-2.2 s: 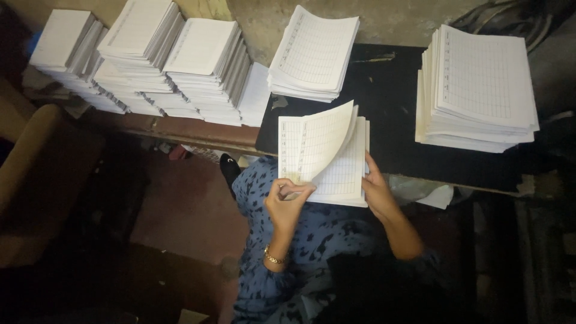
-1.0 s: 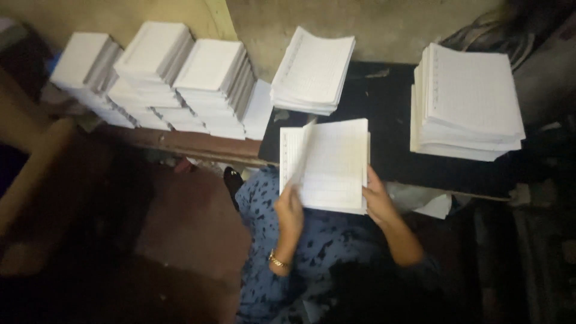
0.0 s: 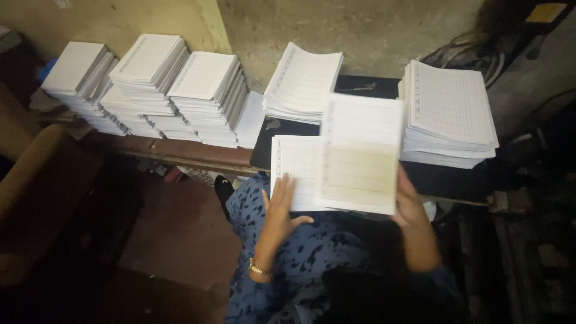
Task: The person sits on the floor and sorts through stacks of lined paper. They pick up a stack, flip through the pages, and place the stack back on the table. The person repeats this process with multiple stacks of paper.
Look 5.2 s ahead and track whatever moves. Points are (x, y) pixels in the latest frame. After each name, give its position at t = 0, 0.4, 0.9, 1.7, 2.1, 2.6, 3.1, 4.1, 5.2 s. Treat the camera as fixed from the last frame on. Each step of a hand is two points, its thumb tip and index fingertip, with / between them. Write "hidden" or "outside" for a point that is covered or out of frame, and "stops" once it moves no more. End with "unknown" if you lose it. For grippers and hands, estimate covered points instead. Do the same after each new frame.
stack of lined paper sheets: (358, 157) (317, 171) (315, 174) (314, 171) (330, 166) (332, 159) (319, 173) stops
left hand: (313, 222)/(297, 178) (317, 213)/(310, 187) (313, 198)/(314, 194) (312, 210)/(304, 179) (268, 198)/(274, 198) (314, 225)/(294, 185) (324, 215)/(321, 198) (320, 202)/(316, 198) (323, 209)/(314, 190)
right hand: (384, 186)/(389, 155) (337, 186)/(343, 166) (352, 180)/(346, 174) (331, 194)/(340, 170) (362, 193)/(368, 168) (357, 185)/(365, 159) (351, 185)/(349, 173) (364, 172)/(341, 171) (348, 184)/(341, 179)

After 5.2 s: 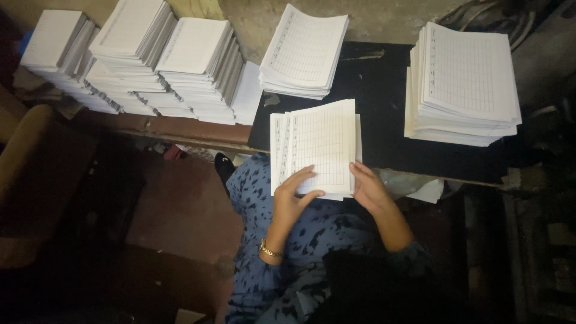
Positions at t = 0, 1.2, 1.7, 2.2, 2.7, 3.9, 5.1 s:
stack of lined paper sheets: (320, 150) (321, 152) (323, 152) (335, 149) (343, 141) (321, 153) (336, 147)
left hand: (325, 193)/(315, 174) (323, 183)/(323, 180) (317, 183)/(297, 159) (268, 183)/(275, 181) (311, 194)/(301, 164) (326, 190)/(327, 181) (274, 182)/(276, 173)
right hand: (351, 164)/(344, 157) (351, 168)/(352, 157) (342, 173)/(353, 150) (373, 170)/(381, 141) (369, 167)/(381, 130) (369, 159)/(352, 153) (370, 174)/(377, 146)

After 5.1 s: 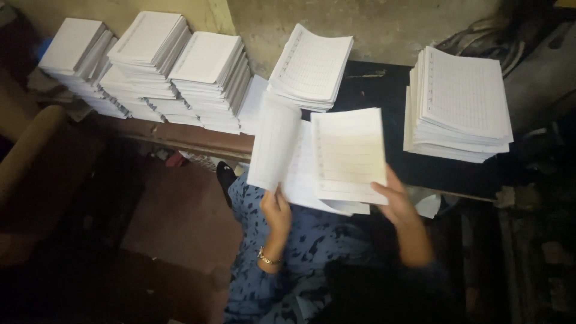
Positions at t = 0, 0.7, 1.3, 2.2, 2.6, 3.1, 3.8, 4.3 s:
stack of lined paper sheets: (338, 159) (326, 163) stops
left hand: (278, 191)/(280, 181) (320, 224)/(307, 179) (331, 197)/(333, 193) (331, 194)/(319, 190) (334, 207)/(330, 192) (333, 205)/(328, 193) (338, 209)/(329, 186) (309, 199)/(312, 176)
right hand: (371, 186)/(378, 160) (347, 186)/(356, 161) (372, 171)/(347, 166) (369, 169)/(345, 167) (353, 181)/(350, 167) (357, 181)/(348, 171) (357, 181)/(352, 171) (345, 189)/(355, 166)

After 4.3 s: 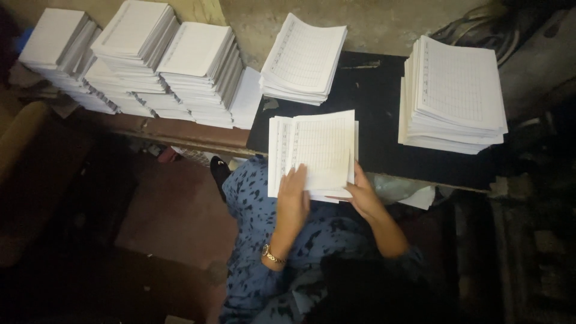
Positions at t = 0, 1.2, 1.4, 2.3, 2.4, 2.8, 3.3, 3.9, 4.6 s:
stack of lined paper sheets: (320, 155) (313, 157) (313, 157) (313, 156) (313, 156) (312, 157) (312, 159) (348, 149) (319, 160)
left hand: (303, 191)/(305, 169) (321, 201)/(314, 179) (319, 202)/(312, 182) (319, 201)/(309, 179) (319, 201)/(309, 180) (319, 201)/(309, 179) (317, 195)/(305, 171) (289, 187)/(295, 168) (318, 209)/(299, 168)
right hand: (340, 180)/(350, 157) (340, 173)/(341, 158) (345, 172)/(338, 164) (343, 172)/(332, 166) (343, 171)/(332, 166) (341, 171)/(331, 166) (330, 183)/(343, 158) (385, 173)/(391, 144) (342, 180)/(349, 156)

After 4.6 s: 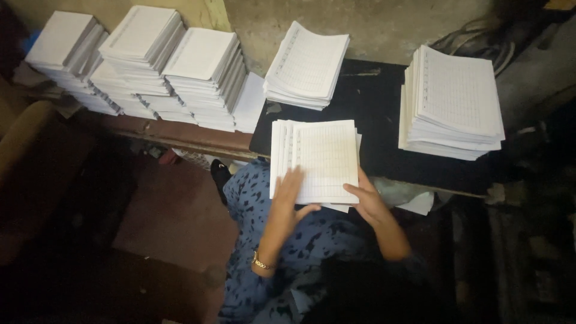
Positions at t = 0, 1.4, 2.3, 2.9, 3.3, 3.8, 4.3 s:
stack of lined paper sheets: (323, 163) (322, 161) (322, 163) (322, 162) (320, 162) (322, 163) (369, 157)
left hand: (322, 211)/(303, 170) (320, 205)/(314, 181) (339, 201)/(335, 187) (329, 191)/(325, 183) (328, 189)/(307, 178) (302, 194)/(307, 173) (300, 189)/(312, 170)
right hand: (345, 184)/(352, 161) (352, 173)/(343, 163) (350, 178)/(351, 166) (346, 179)/(347, 166) (345, 180)/(347, 166) (340, 184)/(350, 156) (373, 178)/(380, 152)

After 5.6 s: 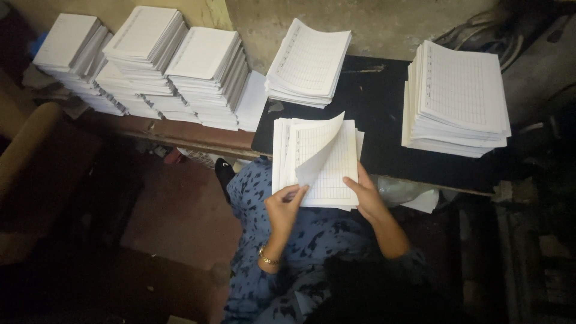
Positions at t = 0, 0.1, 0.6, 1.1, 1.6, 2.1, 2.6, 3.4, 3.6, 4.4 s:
stack of lined paper sheets: (323, 162) (323, 162) (337, 158) (362, 144) (354, 142) (323, 163) (323, 161) (322, 164) (322, 162) (383, 144)
left hand: (309, 186)/(302, 184) (306, 184)/(298, 185) (279, 191)/(281, 184) (317, 193)/(320, 184) (321, 204)/(319, 198) (318, 199)/(310, 189) (325, 212)/(310, 180) (325, 207)/(306, 174) (334, 216)/(314, 173) (318, 198)/(304, 175)
right hand: (344, 179)/(353, 159) (343, 181)/(354, 159) (365, 176)/(372, 153) (386, 165)/(394, 139) (379, 161)/(384, 138) (360, 170)/(352, 164) (356, 168)/(347, 164) (349, 176)/(359, 158) (344, 178)/(355, 158) (398, 163)/(416, 131)

